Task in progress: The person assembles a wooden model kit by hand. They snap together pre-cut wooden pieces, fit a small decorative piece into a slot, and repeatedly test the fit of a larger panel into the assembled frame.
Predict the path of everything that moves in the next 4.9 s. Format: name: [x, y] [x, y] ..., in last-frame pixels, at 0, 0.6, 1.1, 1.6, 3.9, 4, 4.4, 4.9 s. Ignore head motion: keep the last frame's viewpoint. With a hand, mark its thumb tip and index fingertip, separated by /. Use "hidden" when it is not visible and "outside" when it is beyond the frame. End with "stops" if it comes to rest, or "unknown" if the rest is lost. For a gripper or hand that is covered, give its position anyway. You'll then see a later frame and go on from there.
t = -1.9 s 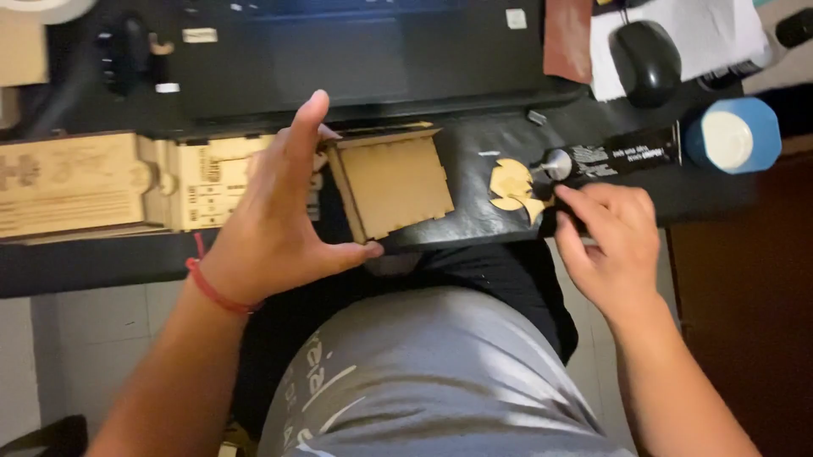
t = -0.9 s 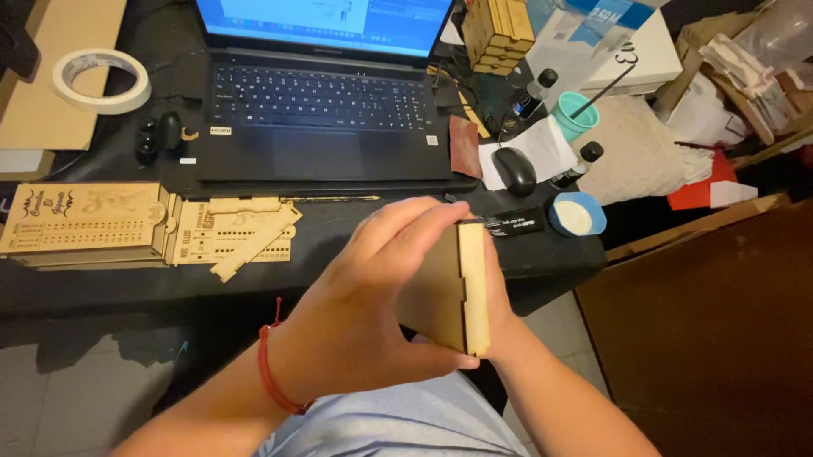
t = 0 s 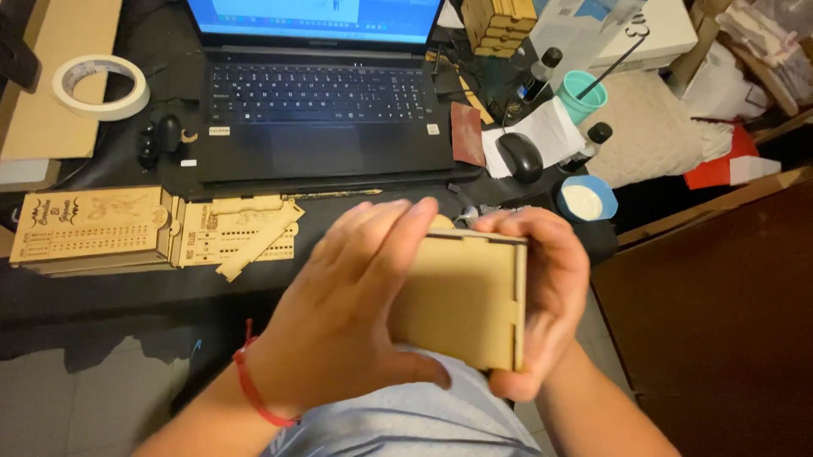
partly assembled wooden box: [455, 300] [443, 305] [437, 298] [418, 261] [426, 221] [413, 248] [407, 301] [410, 310]
left hand: [452, 383]/[424, 216] [420, 314]/[428, 246] [436, 319]/[425, 240] [430, 270]/[438, 269] [347, 263]/[329, 249] [374, 256]/[355, 188] [386, 277]/[381, 267] [400, 327]/[395, 303]
right hand: [511, 392]/[529, 226] [476, 388]/[502, 255] [466, 388]/[491, 245] [489, 289]/[510, 248] [459, 231]/[444, 183] [454, 241]/[437, 186] [426, 278]/[408, 244] [435, 316]/[419, 286]

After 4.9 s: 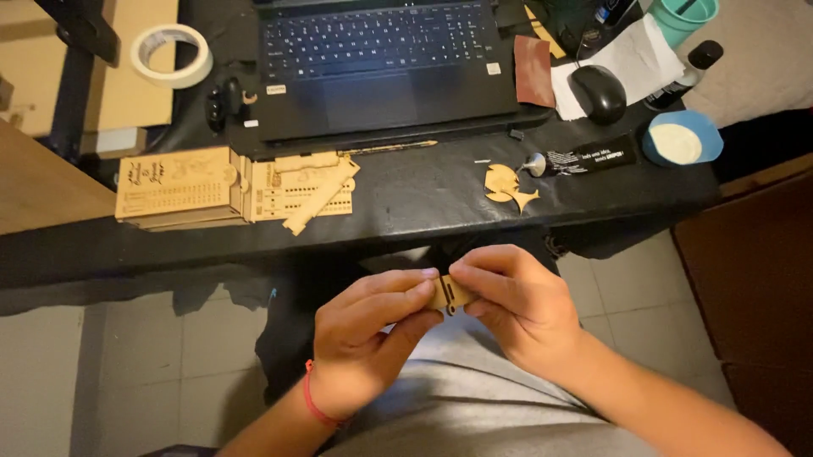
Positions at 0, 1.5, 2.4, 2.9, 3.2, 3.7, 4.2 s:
partly assembled wooden box: [447, 294] [429, 275] [431, 302] [460, 252] [479, 265] [474, 234] [535, 222]
left hand: [436, 313]/[429, 288] [398, 289]/[406, 250] [412, 285]/[422, 264] [376, 267]/[378, 233] [452, 295]/[449, 258] [403, 226]/[411, 207] [454, 211]/[472, 197]
right hand: [475, 302]/[458, 268] [449, 254]/[420, 233] [448, 271]/[427, 246] [503, 254]/[502, 214] [528, 282]/[537, 261] [563, 295]/[558, 166] [525, 233]/[517, 202]

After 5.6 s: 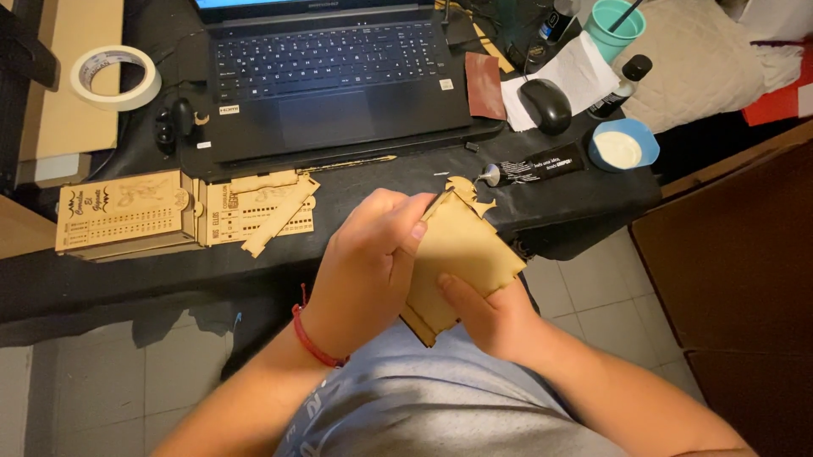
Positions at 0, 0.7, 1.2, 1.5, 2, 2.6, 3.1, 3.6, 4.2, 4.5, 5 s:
partly assembled wooden box: [457, 260] [450, 268] [459, 223] [445, 222] [451, 212] [405, 211] [389, 184] [379, 208] stops
narrow wooden strip with ring tab: [280, 216] [280, 216] [280, 216] [280, 216] [280, 216] [280, 216] [280, 216] [280, 216] [291, 218] [274, 228] [421, 249]
left hand: [411, 222]/[432, 207] [395, 230]/[427, 201] [399, 299]/[388, 227] [394, 269]/[384, 237] [430, 308]/[357, 199] [385, 261]/[355, 173] [351, 235]/[342, 172] [249, 231]/[240, 242] [282, 241]/[266, 243] [276, 240]/[257, 257] [428, 250]/[430, 239]
right hand: [449, 276]/[439, 273] [455, 274]/[435, 250] [462, 233]/[454, 213] [452, 234]/[452, 231] [459, 227]/[454, 209] [422, 251]/[409, 255] [449, 255]/[434, 243] [524, 245]/[516, 236] [487, 242]/[493, 216] [472, 247]/[483, 225] [483, 227]/[483, 221]

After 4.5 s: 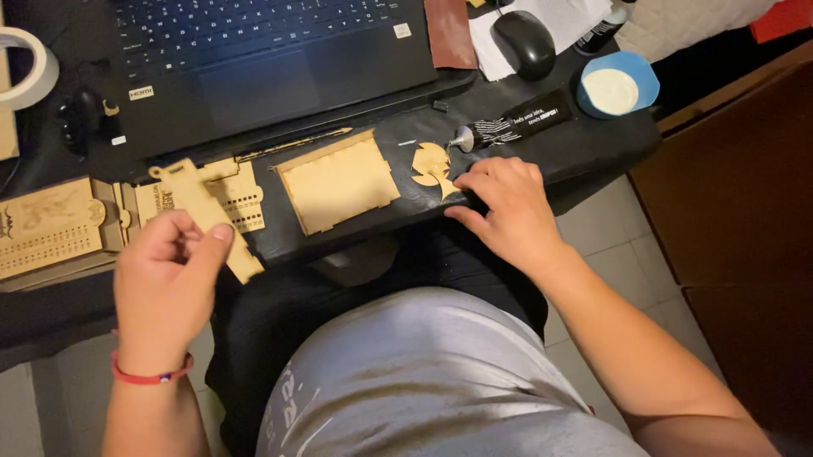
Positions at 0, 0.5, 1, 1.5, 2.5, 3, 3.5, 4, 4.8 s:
narrow wooden strip with ring tab: [208, 221] [386, 224] [419, 212] [425, 210] [419, 209] stops
small pointed triangular wood scrap: [447, 187] [447, 187] [452, 192] [460, 175] [453, 172] [455, 150] [454, 165] [449, 162] [447, 163]
left hand: [223, 230]/[203, 252] [395, 224]/[398, 210] [422, 213]/[421, 198] [426, 212]/[419, 210] [418, 206]/[420, 208] stops
right hand: [449, 212]/[459, 186] [458, 189]/[458, 182] [462, 190]/[450, 186] [476, 184]/[462, 173] [476, 179]/[460, 172] [478, 175]/[473, 148] [472, 174]/[469, 161] [472, 165]/[468, 155] [481, 167]/[473, 158]

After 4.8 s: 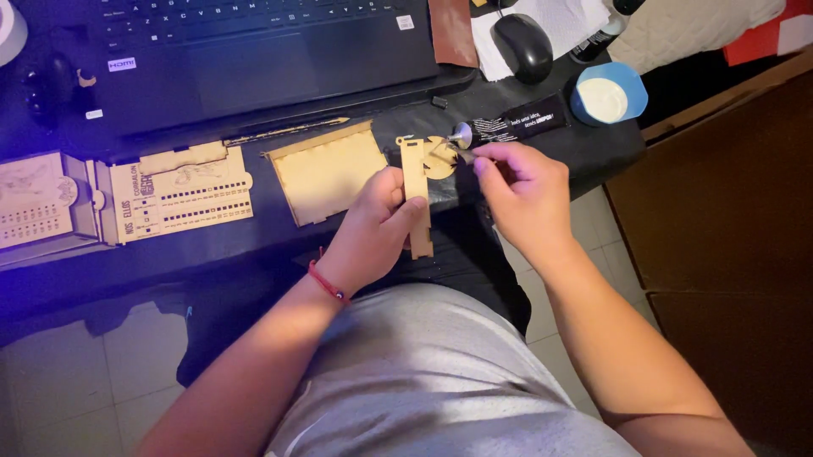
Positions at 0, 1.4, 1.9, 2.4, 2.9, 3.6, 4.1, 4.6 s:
narrow wooden strip with ring tab: [417, 198] [398, 214] [381, 218] [395, 216] [416, 210] [415, 218] [421, 220] [425, 230]
small pointed triangular wood scrap: [462, 152] hidden outside [560, 96] [516, 174] [484, 182] [485, 184] [495, 185]
left hand: [421, 195]/[423, 201] [401, 211]/[405, 216] [383, 215]/[391, 212] [382, 226]/[407, 214] [400, 228]/[407, 244] [401, 238]/[400, 261] [402, 241]/[405, 257] [405, 244]/[406, 271]
right hand: [482, 162]/[475, 153] outside outside [581, 97]/[581, 85] [538, 169]/[537, 156] [502, 174]/[500, 169] [504, 172]/[501, 169] [517, 174]/[515, 169]

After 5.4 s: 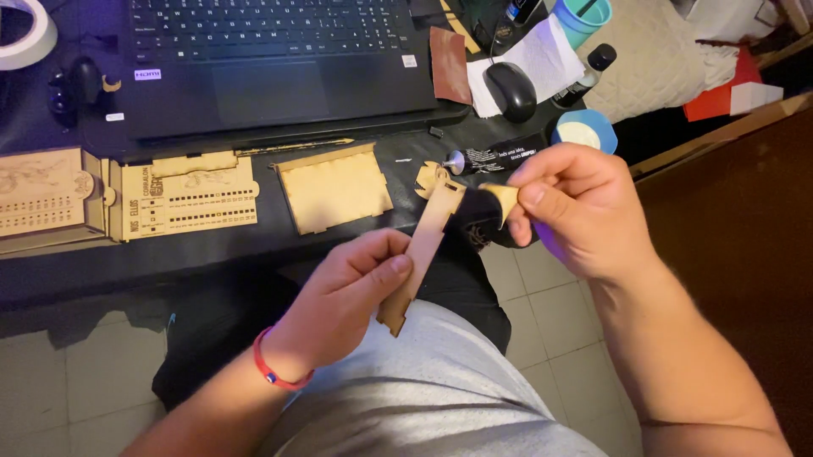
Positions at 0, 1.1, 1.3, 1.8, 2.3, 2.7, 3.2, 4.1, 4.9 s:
narrow wooden strip with ring tab: [422, 254] [422, 236] [423, 235] [429, 232] [425, 229] [430, 233] [428, 229] [399, 201] [403, 200]
small pointed triangular wood scrap: [503, 198] [475, 236] [472, 229] [472, 242] [465, 220] [484, 220] [470, 240] [441, 185] [439, 178]
left hand: [411, 259]/[414, 284] [407, 256]/[407, 265] [409, 254]/[407, 264] [412, 252]/[410, 267] [413, 246]/[408, 262] [422, 249]/[422, 262] [420, 248]/[417, 262] [395, 207]/[404, 214] [401, 208]/[412, 211]
right hand: [520, 198]/[514, 189] [487, 224]/[483, 220] [486, 220]/[483, 219] [488, 226]/[483, 230] [488, 227]/[479, 224] [491, 235]/[492, 230] [489, 250]/[484, 242] [453, 188]/[452, 185] [455, 186]/[460, 179]

